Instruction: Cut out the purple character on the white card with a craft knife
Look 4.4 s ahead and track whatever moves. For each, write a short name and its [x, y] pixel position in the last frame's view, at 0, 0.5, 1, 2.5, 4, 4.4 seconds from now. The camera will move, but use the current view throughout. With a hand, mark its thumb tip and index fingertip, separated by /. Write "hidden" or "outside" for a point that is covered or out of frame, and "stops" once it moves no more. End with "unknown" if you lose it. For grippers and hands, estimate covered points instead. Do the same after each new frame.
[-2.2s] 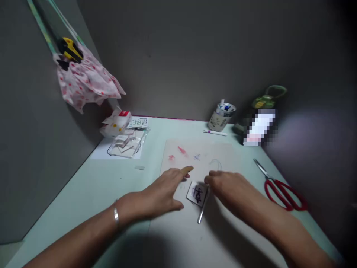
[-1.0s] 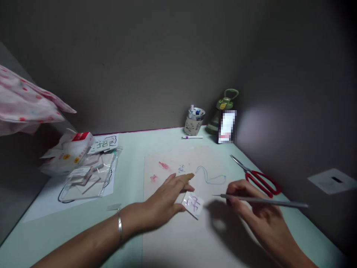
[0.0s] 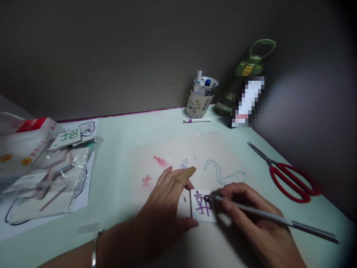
silver craft knife: [269, 217] [277, 222] [273, 228] [266, 233] [271, 227] [267, 225]
left hand: [192, 221]/[194, 172] [192, 214]/[194, 171] [189, 211]/[195, 170] [189, 214]/[195, 173] [190, 211]/[199, 178] [205, 237]/[198, 173]
right hand: [222, 197]/[220, 200] [228, 196]/[227, 201] [226, 202]/[223, 208] [217, 204]/[218, 214] [224, 199]/[222, 208] [226, 193]/[217, 193]

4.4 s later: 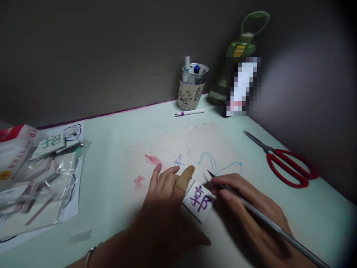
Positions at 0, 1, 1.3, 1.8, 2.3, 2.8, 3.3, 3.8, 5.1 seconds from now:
silver craft knife: [264, 220] [274, 214] [274, 215] [274, 216] [274, 216] [274, 221] [274, 220] [275, 218] [277, 228]
left hand: [203, 233]/[192, 169] [185, 214]/[200, 175] [191, 220]/[199, 174] [190, 218]/[199, 174] [192, 219]/[198, 175] [194, 220]/[198, 175] [196, 220]/[199, 175] [196, 222]/[199, 176] [197, 221]/[199, 178]
right hand: [220, 188]/[212, 188] [217, 198]/[227, 210] [218, 199]/[230, 214] [217, 199]/[228, 213] [217, 198]/[228, 211] [217, 200]/[226, 214] [216, 200]/[226, 214] [217, 200]/[226, 214] [219, 206]/[226, 219]

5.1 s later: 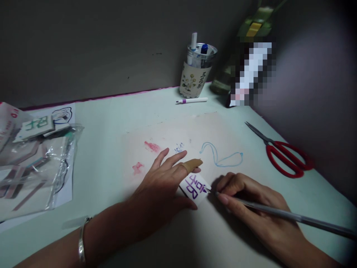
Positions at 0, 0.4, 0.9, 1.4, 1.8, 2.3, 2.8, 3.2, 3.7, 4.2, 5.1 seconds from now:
silver craft knife: [280, 213] [280, 214] [278, 212] [278, 213] [279, 218] [279, 223] [252, 238] [259, 230] [247, 217] [243, 216] [234, 216]
right hand: [221, 193]/[227, 205] [221, 193]/[229, 206] [221, 189]/[228, 202] [221, 193]/[229, 205] [221, 197]/[227, 207] [220, 198]/[226, 211] [224, 218]/[212, 223] [224, 206]/[216, 208] [220, 198]/[208, 191] [216, 199]/[208, 192] [220, 196]/[212, 191]

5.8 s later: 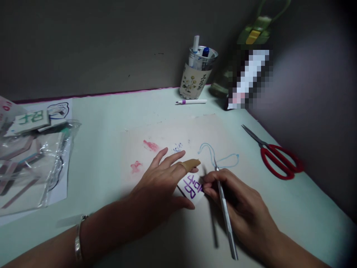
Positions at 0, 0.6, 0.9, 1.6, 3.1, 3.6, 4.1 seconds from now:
silver craft knife: [224, 207] [260, 205] [284, 189] [262, 184] [263, 188] [270, 207] [272, 218]
right hand: [209, 189]/[207, 190] [226, 176]/[224, 170] [227, 178]/[220, 186] [219, 180]/[226, 190] [221, 182]/[229, 195] [221, 187]/[233, 202] [219, 193]/[232, 206]

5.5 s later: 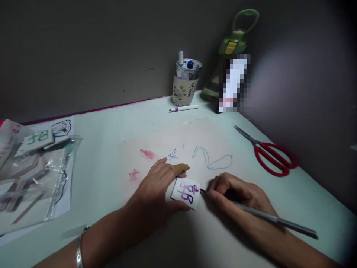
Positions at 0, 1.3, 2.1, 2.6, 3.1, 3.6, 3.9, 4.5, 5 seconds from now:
silver craft knife: [258, 213] [259, 210] [253, 222] [253, 223] [254, 223] [257, 223] [258, 207] [255, 202] [258, 199]
right hand: [210, 189]/[222, 204] [211, 184]/[220, 199] [209, 190]/[215, 203] [209, 189]/[216, 205] [209, 191]/[215, 205] [208, 189]/[214, 204] [210, 184]/[219, 199] [210, 190]/[220, 198] [213, 183]/[221, 190]

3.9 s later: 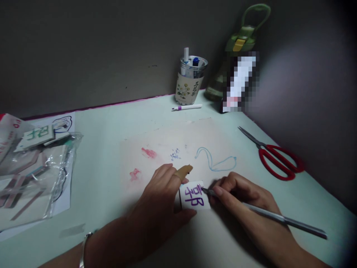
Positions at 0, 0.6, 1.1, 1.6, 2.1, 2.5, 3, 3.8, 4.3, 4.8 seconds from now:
silver craft knife: [264, 213] [262, 207] [265, 205] [266, 211] [268, 210] [267, 208] [265, 209] stops
right hand: [214, 187]/[223, 202] [214, 192]/[224, 201] [217, 185]/[225, 193] [215, 193]/[227, 204] [216, 192]/[227, 203] [217, 189]/[226, 198] [215, 191]/[224, 200] [215, 191]/[225, 202] [214, 189]/[223, 200] [215, 189]/[222, 198]

